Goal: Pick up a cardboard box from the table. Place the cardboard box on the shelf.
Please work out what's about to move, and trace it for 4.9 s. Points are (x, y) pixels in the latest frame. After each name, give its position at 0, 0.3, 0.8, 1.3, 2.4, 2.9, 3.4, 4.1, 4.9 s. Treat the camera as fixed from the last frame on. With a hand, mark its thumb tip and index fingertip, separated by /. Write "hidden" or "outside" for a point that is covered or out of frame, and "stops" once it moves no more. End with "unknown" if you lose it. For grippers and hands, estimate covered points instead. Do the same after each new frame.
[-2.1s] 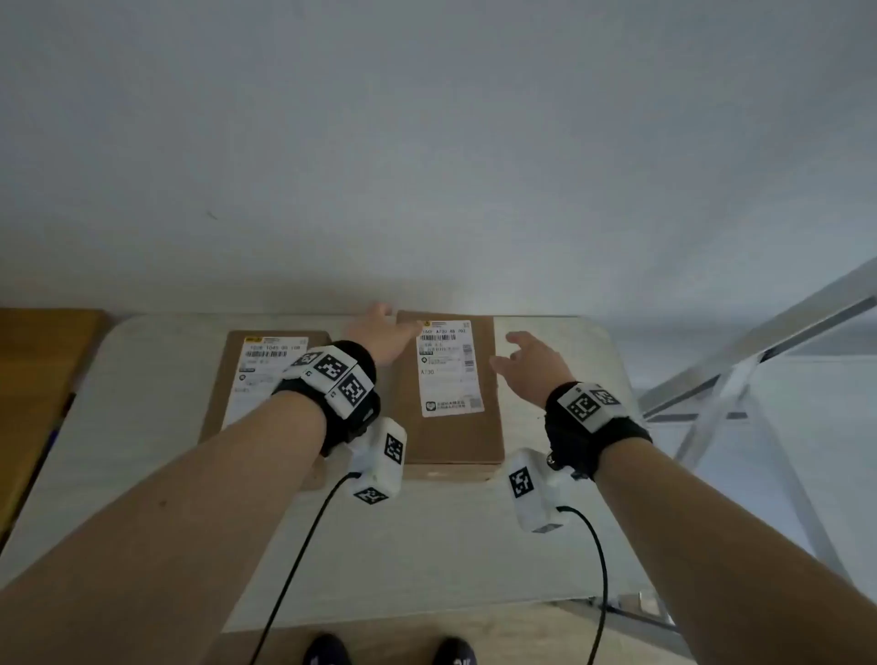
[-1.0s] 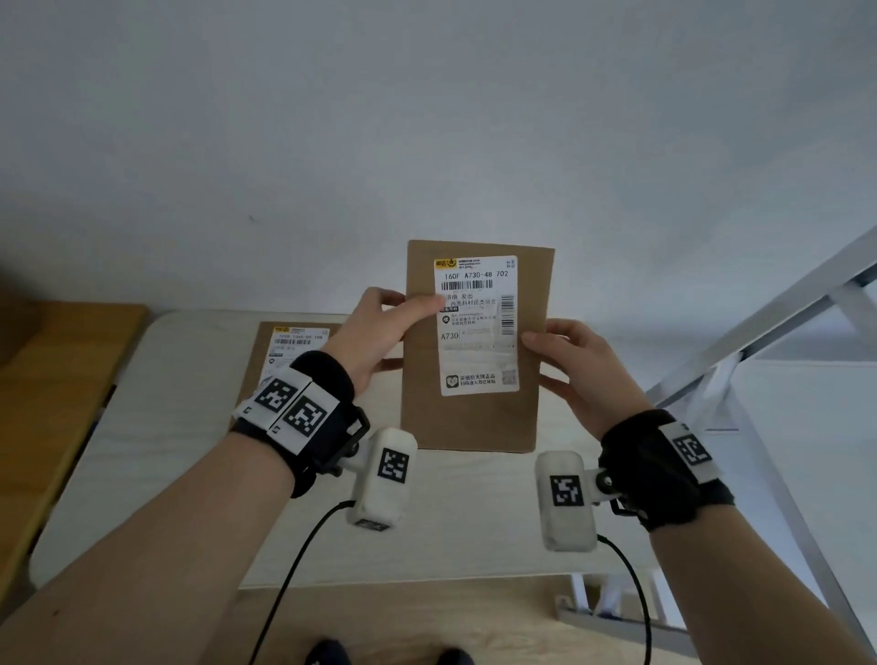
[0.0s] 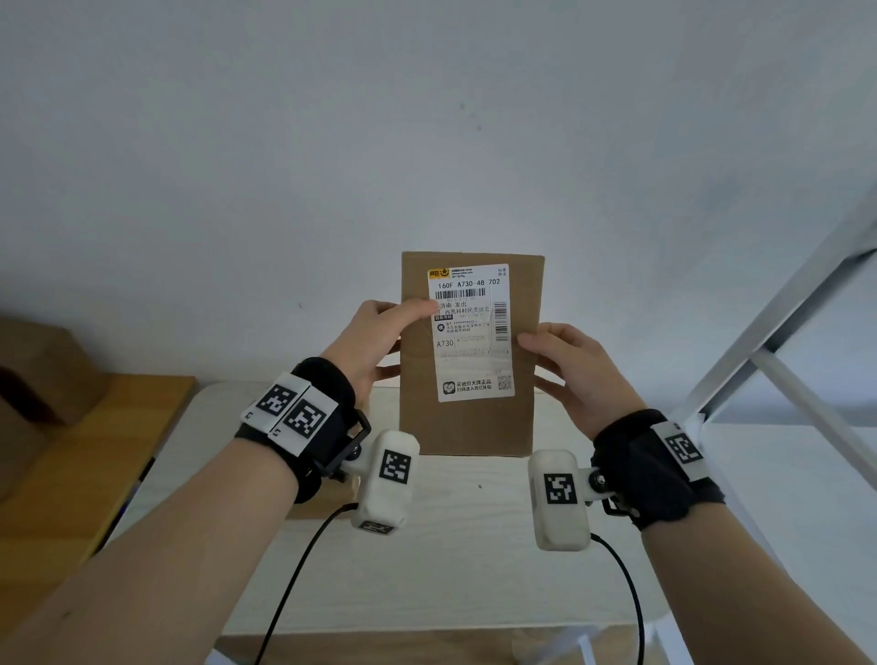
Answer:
wide cardboard box with shipping label: (470, 354) (466, 353) (472, 358) (486, 397) outside hidden hidden hidden hidden
left hand: (437, 301)/(421, 314) (432, 300)/(416, 311) (442, 303)/(422, 316) (450, 355)/(429, 361) (650, 644)/(588, 521) unknown
right hand: (517, 337)/(526, 329) (514, 337)/(526, 330) (520, 352)/(536, 337) (533, 391)/(538, 372) outside unknown

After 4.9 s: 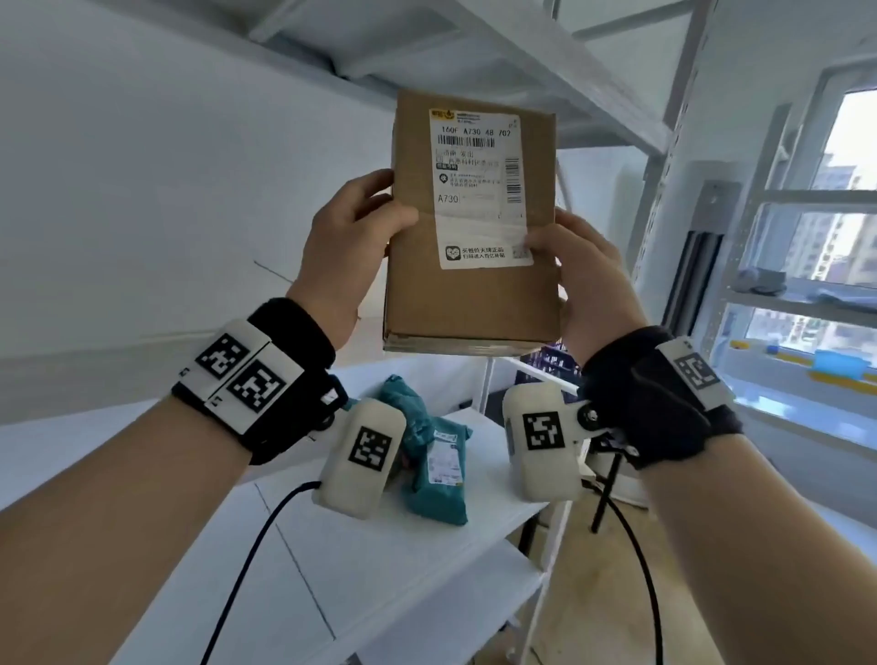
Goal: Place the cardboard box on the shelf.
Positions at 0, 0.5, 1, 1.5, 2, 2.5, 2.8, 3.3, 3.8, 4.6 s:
wide cardboard box with shipping label: (473, 224) (519, 204) (457, 245) (447, 260) (443, 259) (449, 262) (449, 262) (449, 262) hidden hidden
left hand: (406, 208)/(403, 171) (482, 184)/(495, 166) (437, 209)/(441, 217) (448, 217)/(428, 231) (446, 215)/(411, 229) (446, 224)/(402, 204) (439, 275)/(388, 238) (317, 528)/(206, 488) unknown
right hand: (529, 242)/(517, 207) (554, 208)/(543, 188) (471, 224)/(467, 215) (452, 227)/(459, 228) (451, 228)/(452, 233) (487, 225)/(461, 206) (479, 263)/(446, 244) (360, 478)/(299, 456) outside unknown

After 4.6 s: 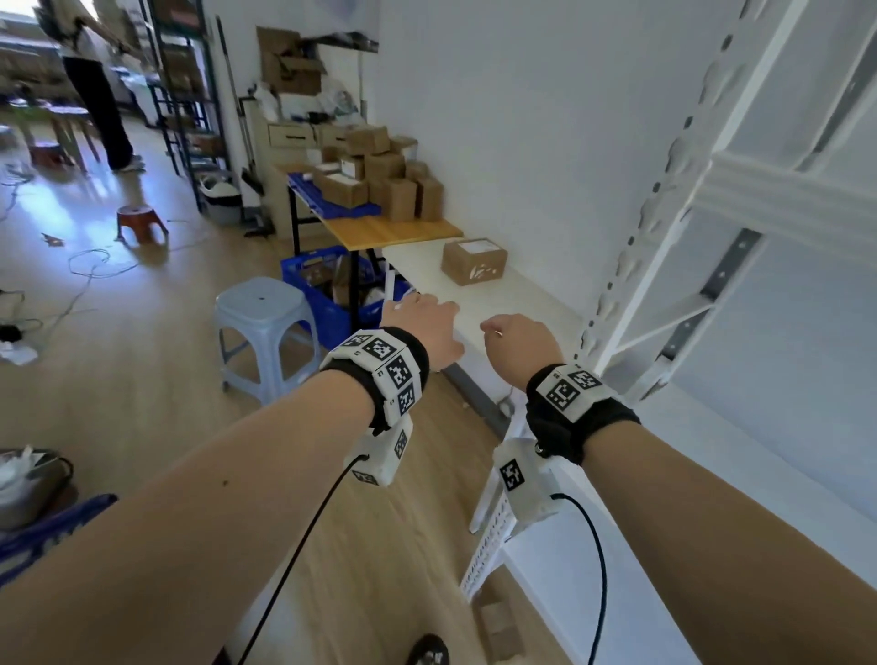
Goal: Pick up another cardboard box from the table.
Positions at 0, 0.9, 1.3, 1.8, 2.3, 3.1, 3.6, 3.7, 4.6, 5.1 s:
narrow cardboard box with shipping label: (474, 261) (474, 261) (474, 261) (474, 261) (474, 261) (475, 259) (481, 234) (484, 225) (500, 154) (496, 152)
left hand: (457, 344)/(452, 311) (430, 218)/(434, 207) (433, 196)/(437, 191) (462, 205)/(467, 203) (475, 228)/(477, 229) (480, 244)/(475, 256) (485, 217)/(486, 228) (489, 206)/(489, 219) (503, 136)/(512, 141) (499, 136)/(508, 140)
right hand: (497, 332)/(486, 336) (461, 223)/(455, 229) (455, 210)/(449, 215) (489, 223)/(485, 229) (496, 244)/(505, 250) (490, 246)/(491, 261) (497, 224)/(506, 237) (501, 214)/(509, 226) (520, 146)/(531, 147) (515, 144)/(528, 144)

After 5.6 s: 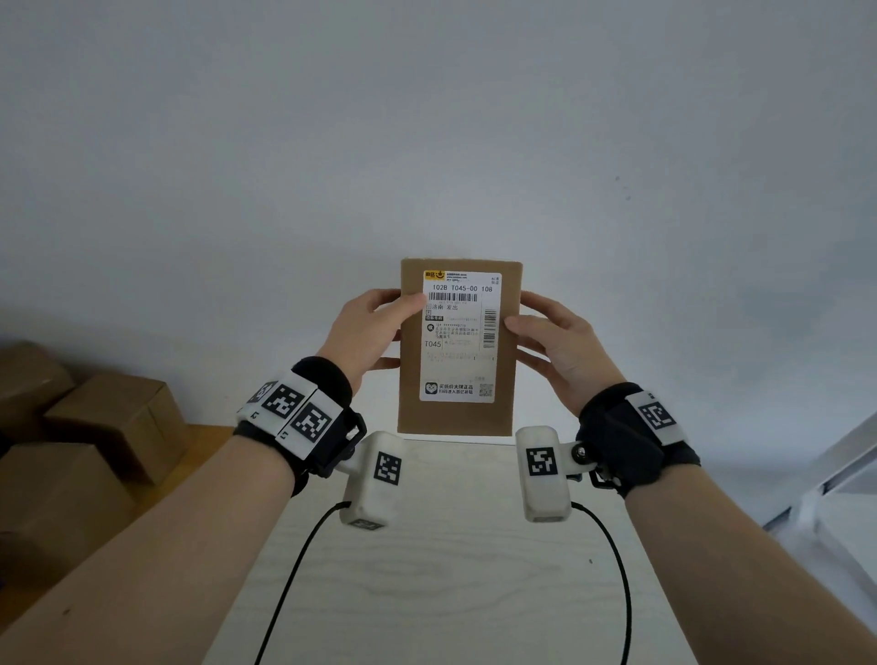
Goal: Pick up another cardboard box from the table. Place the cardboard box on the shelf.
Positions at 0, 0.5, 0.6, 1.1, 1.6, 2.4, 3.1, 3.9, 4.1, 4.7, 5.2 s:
narrow cardboard box with shipping label: (460, 347) (480, 372) (497, 378) (662, 440) hidden hidden hidden hidden hidden outside outside
left hand: (425, 292)/(418, 293) (434, 328)/(431, 323) (451, 334)/(448, 328) (625, 388)/(606, 355) unknown
right hand: (507, 319)/(510, 295) (534, 356)/(529, 341) (551, 373)/(548, 347) (749, 459)/(743, 411) unknown

